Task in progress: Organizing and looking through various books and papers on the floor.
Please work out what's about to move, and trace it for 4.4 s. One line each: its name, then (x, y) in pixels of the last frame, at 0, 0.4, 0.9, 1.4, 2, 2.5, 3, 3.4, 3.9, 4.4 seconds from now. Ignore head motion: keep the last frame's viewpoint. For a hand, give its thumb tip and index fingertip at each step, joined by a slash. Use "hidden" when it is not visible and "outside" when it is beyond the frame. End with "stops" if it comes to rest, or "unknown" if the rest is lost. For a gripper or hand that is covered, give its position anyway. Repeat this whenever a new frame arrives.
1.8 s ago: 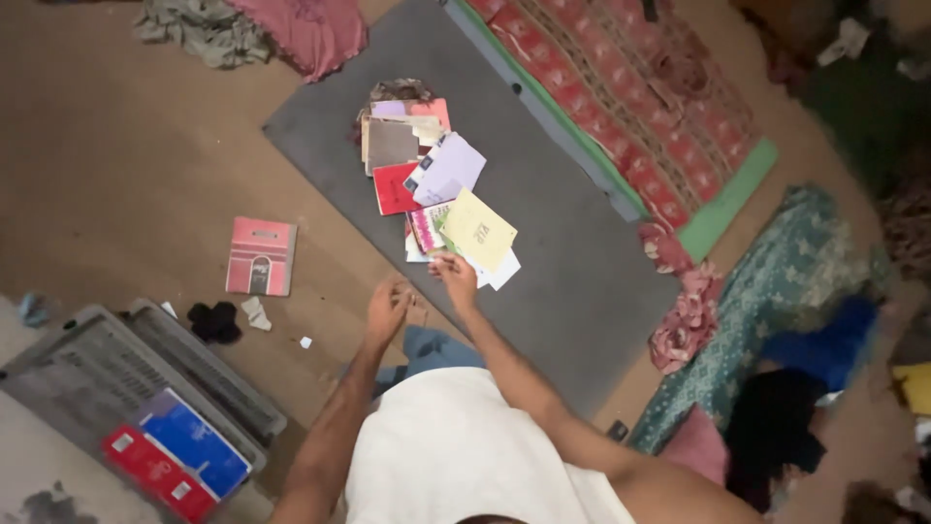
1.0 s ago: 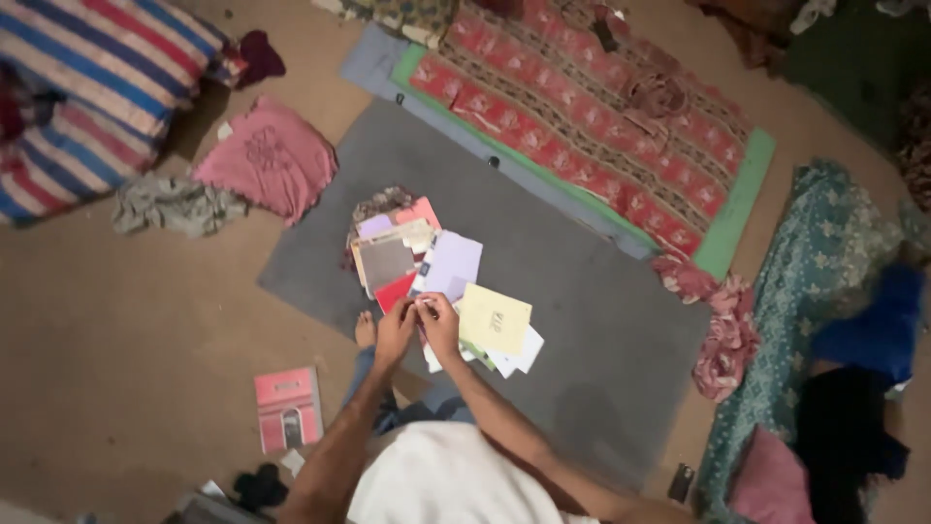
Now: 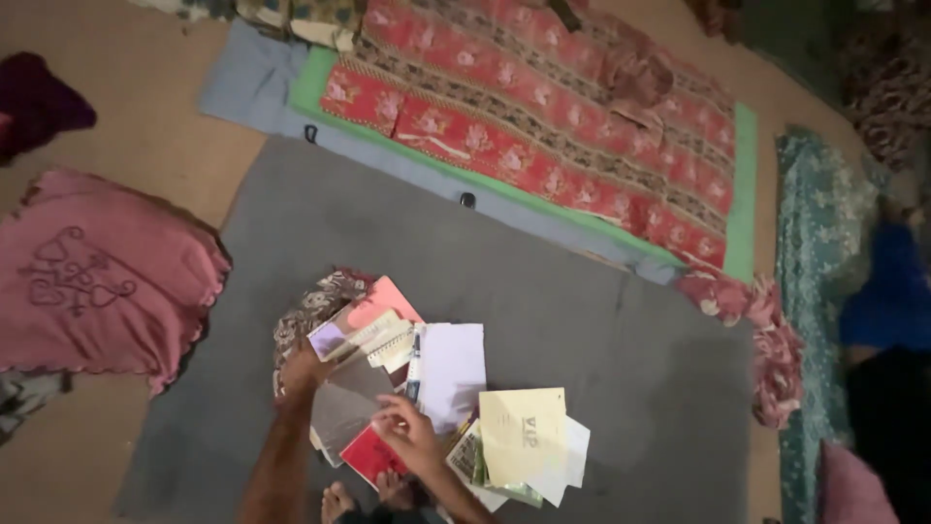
grey and cream spiral notebook: (358, 390) (362, 379) (352, 370) (352, 364) (301, 366) outside hidden hidden hidden hidden
left hand: (340, 355)/(305, 332) (345, 370)/(330, 352) (357, 399)/(344, 388) (356, 399)/(347, 384) (332, 422)/(335, 406) outside unknown
right hand: (377, 421)/(380, 396) (405, 454)/(406, 427) (404, 483)/(402, 463) (414, 490)/(411, 472) outside/(410, 511) outside unknown

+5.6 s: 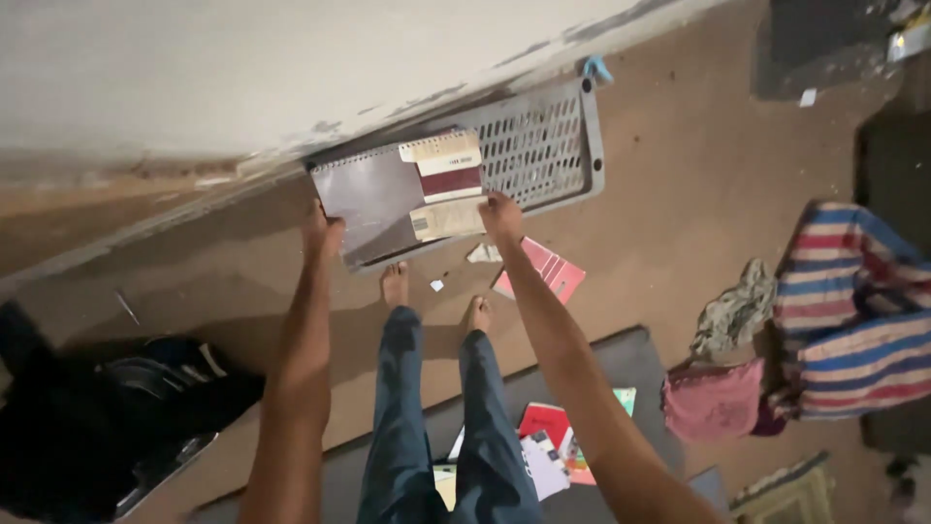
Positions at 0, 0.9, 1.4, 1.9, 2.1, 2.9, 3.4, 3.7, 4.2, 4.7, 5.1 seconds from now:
spiral notebook with leaf cover and lavender pages: (544, 469) (544, 469) (544, 469) (544, 469) (544, 469) (544, 469) (526, 476) (521, 475) outside outside outside
left hand: (340, 217)/(327, 200) (451, 397)/(454, 377) outside outside outside outside/(600, 517) (538, 472)/(545, 462) (529, 476)/(537, 464) outside outside outside
right hand: (481, 203)/(487, 194) (469, 379)/(469, 370) outside outside outside outside (529, 484)/(519, 498) (524, 487)/(509, 489) outside outside outside

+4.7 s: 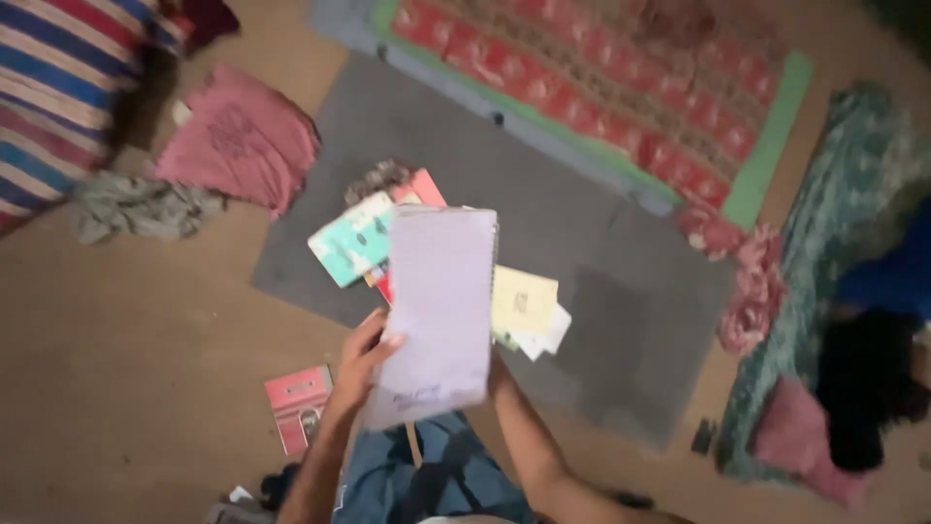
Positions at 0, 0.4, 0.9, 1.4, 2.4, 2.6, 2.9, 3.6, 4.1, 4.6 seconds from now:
spiral notebook with leaf cover and lavender pages: (436, 313) (362, 403) (337, 438) (282, 502) outside outside outside outside stops
left hand: (398, 343)/(400, 328) (239, 443)/(271, 404) (239, 484)/(253, 433) outside/(223, 504) outside outside outside outside outside outside
right hand: (460, 312)/(447, 297) (412, 362)/(408, 314) (370, 437)/(389, 341) (290, 512)/(306, 415) outside outside outside outside outside outside

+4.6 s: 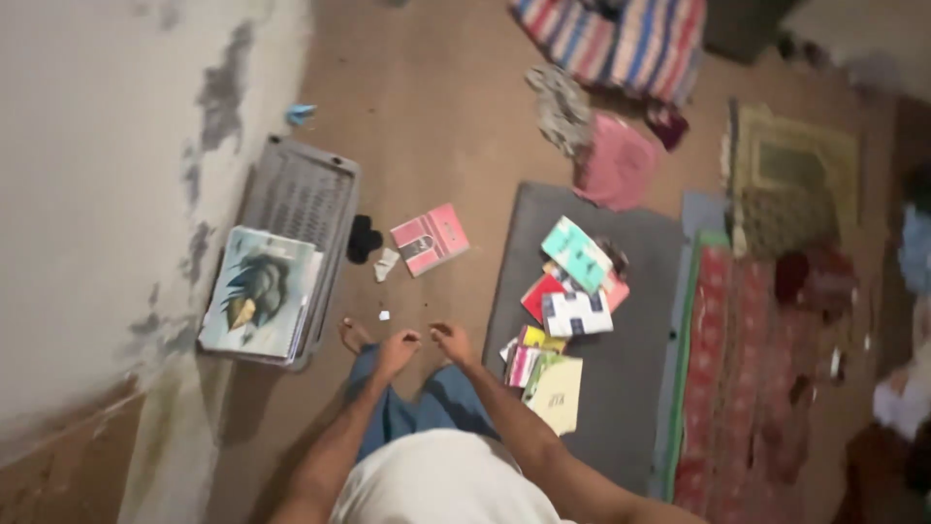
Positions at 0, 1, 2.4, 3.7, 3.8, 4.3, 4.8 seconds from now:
pink and purple spiral notebook: (614, 291) (614, 291) (614, 291) (720, 283) (726, 280) (732, 271) (700, 258)
left hand: (420, 339)/(420, 331) (578, 378)/(579, 373) (654, 259)/(646, 258) (715, 266)/(728, 263) (730, 264)/(742, 257) (742, 256)/(730, 246) (664, 265)/(644, 251)
right hand: (432, 330)/(430, 324) (799, 462)/(771, 439) (667, 282)/(668, 283) (767, 293)/(789, 305) (772, 293)/(789, 308) (772, 283)/(760, 274) (748, 264)/(737, 248)

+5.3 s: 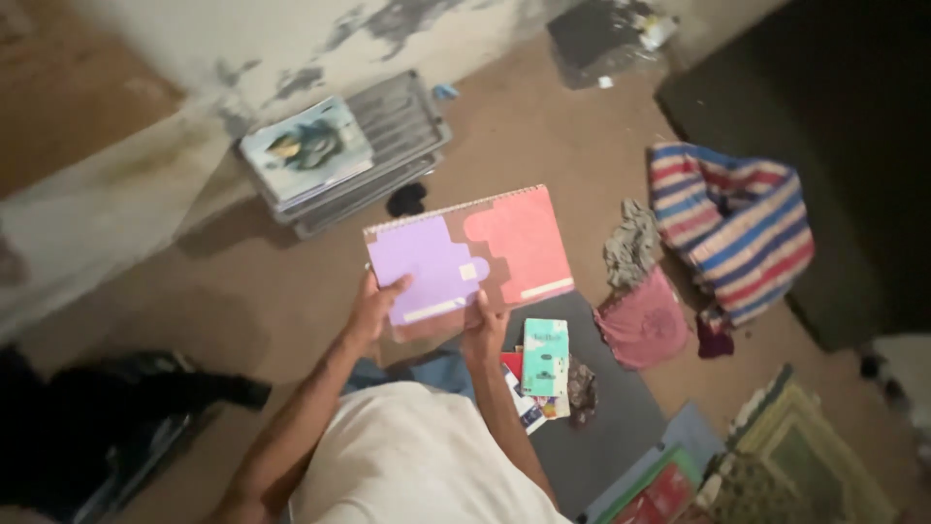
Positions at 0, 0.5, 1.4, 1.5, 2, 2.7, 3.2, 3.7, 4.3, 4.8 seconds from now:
pink and purple spiral notebook: (468, 262) (341, 201) (315, 138) stops
left hand: (411, 279)/(406, 260) (283, 225)/(272, 210) (275, 156)/(257, 134) (282, 158)/(259, 136) (327, 201)/(319, 189) (395, 265)/(399, 265) (470, 346)/(471, 349) (552, 360)/(549, 360) (590, 363)/(586, 362) (588, 360)/(589, 358)
right hand: (491, 296)/(500, 281) (436, 206)/(436, 194) (370, 139)/(373, 136) (372, 143)/(374, 139) (356, 205)/(355, 205) (424, 296)/(428, 292) (485, 373)/(487, 369) (542, 370)/(543, 371) (570, 375)/(567, 373) (553, 371)/(552, 370)

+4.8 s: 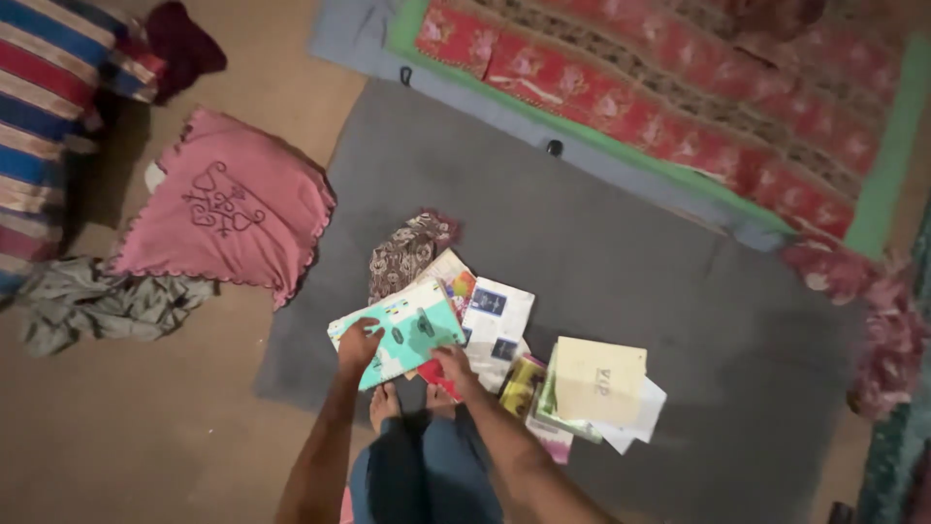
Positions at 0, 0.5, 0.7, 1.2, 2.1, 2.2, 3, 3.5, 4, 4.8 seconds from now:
turquoise spiral notebook: (399, 332) (405, 339) (399, 353) (376, 433) outside outside outside outside outside outside
left hand: (385, 331)/(378, 323) (365, 431)/(361, 424) (354, 452)/(351, 442) outside unknown
right hand: (430, 349)/(429, 346) (451, 340)/(458, 348) (434, 355)/(438, 354) (410, 516)/(423, 494) outside outside outside outside outside outside

